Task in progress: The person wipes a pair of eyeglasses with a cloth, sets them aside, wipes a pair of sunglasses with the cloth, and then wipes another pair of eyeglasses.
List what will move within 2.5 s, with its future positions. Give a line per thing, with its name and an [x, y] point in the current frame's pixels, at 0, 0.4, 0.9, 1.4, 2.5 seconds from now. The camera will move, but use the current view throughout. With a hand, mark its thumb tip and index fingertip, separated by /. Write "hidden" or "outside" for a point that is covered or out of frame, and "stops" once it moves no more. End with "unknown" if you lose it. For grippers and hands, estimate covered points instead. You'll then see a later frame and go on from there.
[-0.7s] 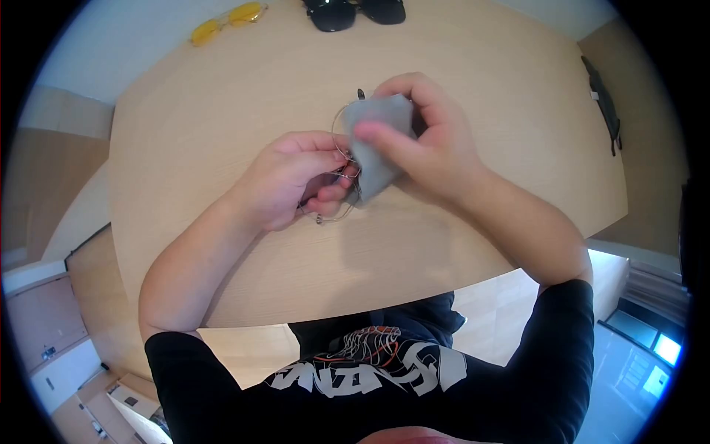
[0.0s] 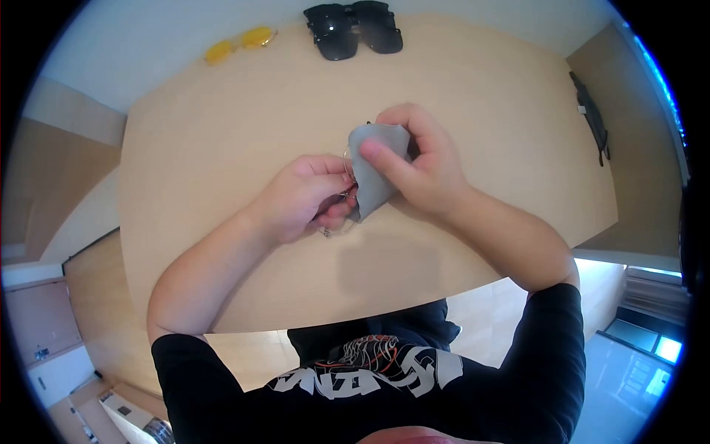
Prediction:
gray cleaning cloth: [376, 166] [375, 168] [364, 179] [369, 174] [378, 174]
right hand: [363, 163]/[380, 130] [359, 165]/[379, 131] [357, 166]/[379, 137] [359, 166]/[381, 138] [369, 178]/[380, 131]

